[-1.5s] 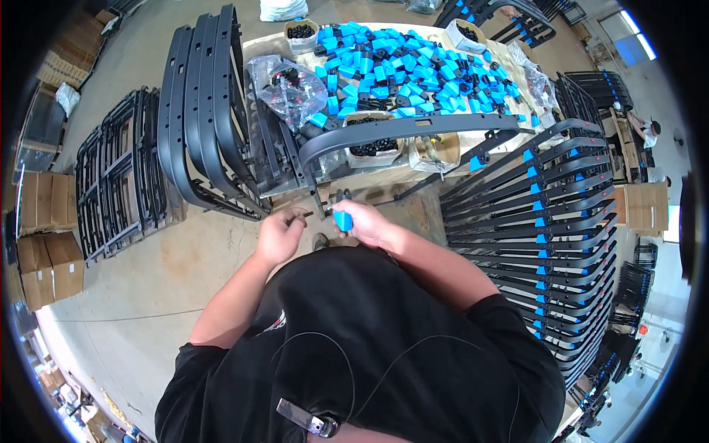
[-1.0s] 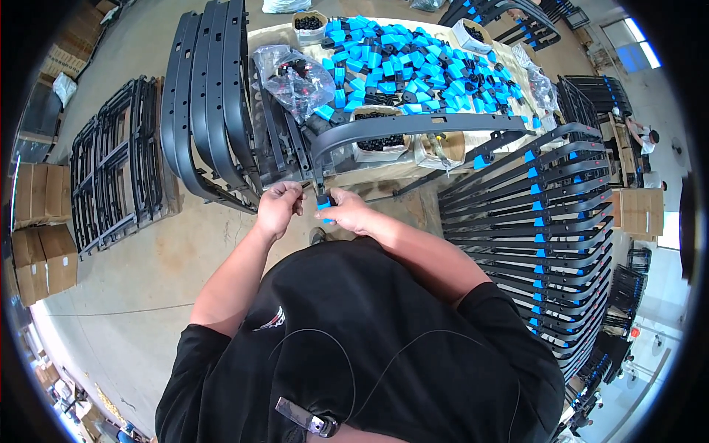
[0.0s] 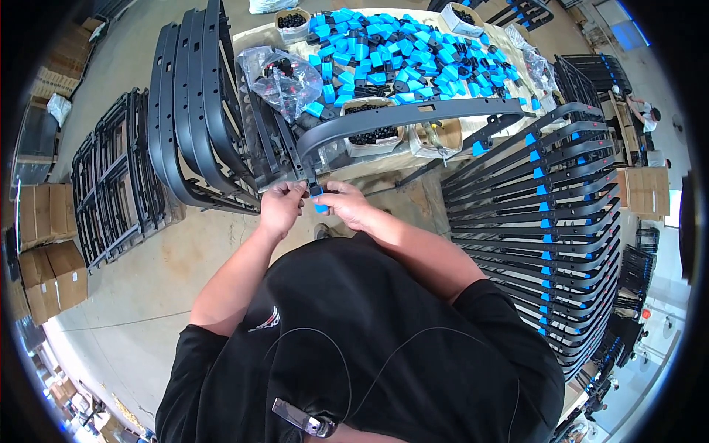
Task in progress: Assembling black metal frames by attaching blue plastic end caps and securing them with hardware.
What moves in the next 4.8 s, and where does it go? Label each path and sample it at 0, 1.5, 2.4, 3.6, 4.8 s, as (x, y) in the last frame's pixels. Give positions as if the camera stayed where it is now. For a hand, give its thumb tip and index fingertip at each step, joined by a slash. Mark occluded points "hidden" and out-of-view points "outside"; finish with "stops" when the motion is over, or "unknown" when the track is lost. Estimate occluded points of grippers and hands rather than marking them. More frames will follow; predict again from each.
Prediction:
blue plastic end cap: (320, 203) (320, 191) stops
right hand: (315, 200)/(314, 194) (324, 192)/(323, 189) (321, 170)/(322, 183) stops

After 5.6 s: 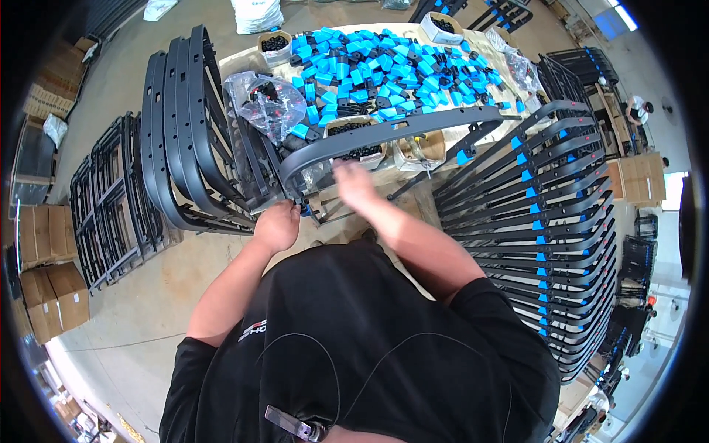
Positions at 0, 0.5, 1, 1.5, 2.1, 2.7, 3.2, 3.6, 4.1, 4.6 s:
metal ratchet wrench: (418, 150) (408, 166) (395, 187) (391, 192) (375, 236) (362, 237) (346, 239) (333, 240) (317, 241) (317, 242)
yellow and black T-handle hex key: (421, 140) (398, 156) (368, 180) (290, 214) (269, 214) stops
left hand: (298, 207)/(290, 213) (296, 211)/(289, 214) (382, 193)/(368, 176) (289, 217)/(281, 203) (276, 204)/(274, 205) (281, 206)/(277, 198) (283, 202)/(282, 203) stops
right hand: (339, 162)/(342, 172) (419, 152)/(420, 148) (401, 203)/(391, 191) (383, 204)/(382, 200) (367, 248)/(378, 246) (359, 248)/(366, 243) (316, 223)/(321, 212) (310, 227)/(317, 224) (304, 224)/(309, 227) (310, 231)/(316, 230)

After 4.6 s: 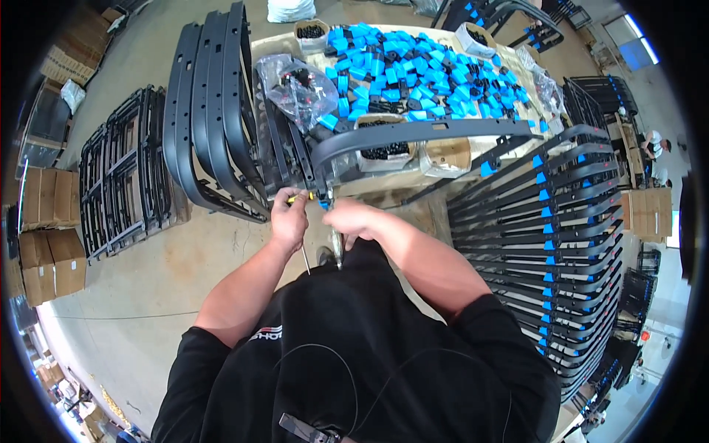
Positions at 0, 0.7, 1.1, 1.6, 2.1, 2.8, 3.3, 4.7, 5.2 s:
metal ratchet wrench: (336, 235) (337, 229) (340, 233) (340, 236) (340, 233) (339, 215) (338, 212) (393, 211) (423, 212)
yellow and black T-handle hex key: (296, 199) (296, 198) (297, 199) (295, 200) (296, 198) (295, 199) (298, 197) (281, 204) (410, 198)
left hand: (307, 192)/(305, 194) (307, 191)/(303, 193) (307, 191)/(303, 193) (305, 191)/(304, 193) (305, 190)/(303, 194) (304, 190)/(304, 193) (305, 189)/(302, 192) (304, 194)/(300, 203) (403, 213)/(398, 204)
right hand: (330, 223)/(335, 223) (326, 218)/(327, 224) (328, 221)/(329, 225) (331, 222)/(335, 225) (331, 226)/(331, 230) (327, 226)/(340, 209) (329, 232)/(345, 210) (381, 213)/(380, 214) (425, 214)/(414, 216)

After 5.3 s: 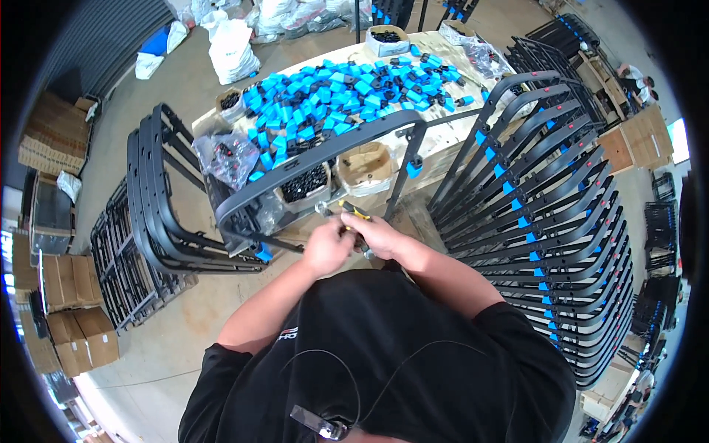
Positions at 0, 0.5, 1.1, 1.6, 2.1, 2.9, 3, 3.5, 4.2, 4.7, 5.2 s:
metal ratchet wrench: (341, 226) (388, 185) (412, 190) (415, 174) (406, 186) (416, 183) (419, 180) (432, 185) (426, 171) (417, 186) (416, 189)
yellow and black T-handle hex key: (353, 210) (424, 183) (426, 157) (422, 161) (421, 158) (422, 161) (425, 159) (433, 156) (429, 157) stops
left hand: (351, 232)/(349, 225) (391, 187)/(389, 189) (413, 179)/(400, 174) (405, 167)/(413, 174) (411, 197)/(406, 199) (431, 196)/(427, 201) (432, 186)/(431, 193) (433, 190)/(434, 198) (433, 173)/(436, 182) (425, 189)/(420, 191) (423, 194)/(414, 199)
right hand: (347, 213)/(340, 223) (416, 189)/(416, 174) (425, 151)/(421, 157) (425, 149)/(416, 156) (423, 149)/(423, 169) (427, 154)/(425, 167) (422, 154)/(426, 166) (425, 152)/(434, 161) (423, 156)/(429, 164) stops

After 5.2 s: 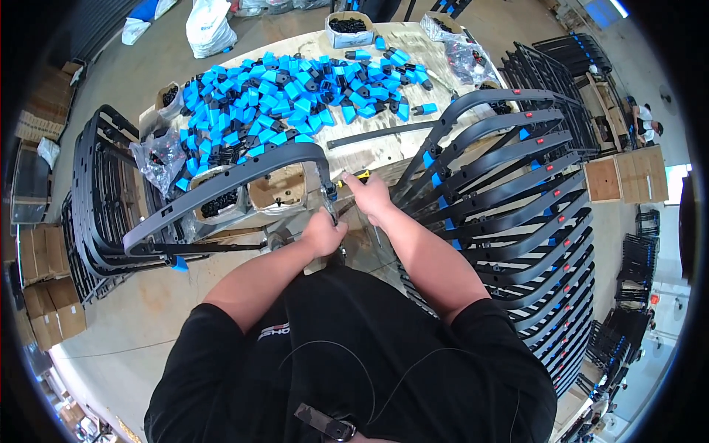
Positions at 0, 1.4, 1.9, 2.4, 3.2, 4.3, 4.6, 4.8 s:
black U-shaped metal frame: (222, 183) (222, 183) (222, 183) (222, 183) (214, 191) (205, 203) (206, 205) (213, 205)
metal ratchet wrench: (331, 217) (333, 219) (253, 200) (279, 185) stops
yellow and black T-handle hex key: (356, 178) (359, 176) (348, 176) (373, 207) hidden (290, 173) stops
left hand: (343, 222)/(334, 225) (338, 220)/(333, 219) (263, 207)/(250, 200) (231, 280)/(228, 274) (196, 262)/(189, 256) (186, 257)/(185, 267) (191, 267)/(192, 271) (196, 255)/(189, 254)
right hand: (346, 176)/(358, 184) (356, 204)/(370, 193) (342, 188)/(360, 165) (348, 215)/(364, 205) (346, 207)/(359, 202) (323, 202)/(338, 208) (326, 194)/(340, 205) (328, 203)/(342, 207)

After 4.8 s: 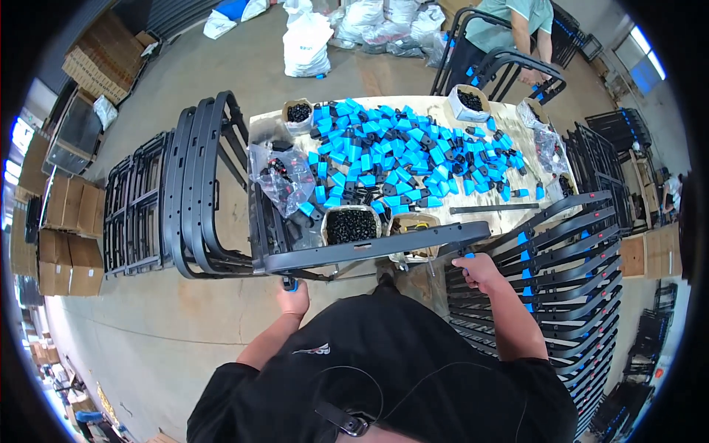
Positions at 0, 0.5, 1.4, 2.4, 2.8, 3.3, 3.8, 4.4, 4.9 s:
black and red switch: hidden hidden hidden hidden hidden hidden (289, 169) (330, 241) (365, 243)
left hand: (301, 280)/(290, 277) (303, 278)/(299, 279) (300, 279)/(288, 273) (252, 245)/(250, 237) (276, 179)/(277, 175) (281, 172)/(279, 165) (285, 174)/(285, 173) (333, 249)/(330, 238) (361, 254)/(362, 239)
right hand: (455, 263)/(466, 268) (452, 261)/(458, 262) (440, 260)/(452, 243) (336, 184)/(337, 176) (349, 151)/(354, 142) (348, 157)/(353, 147) (341, 162)/(344, 150) (348, 165)/(352, 155) (345, 166)/(348, 158)

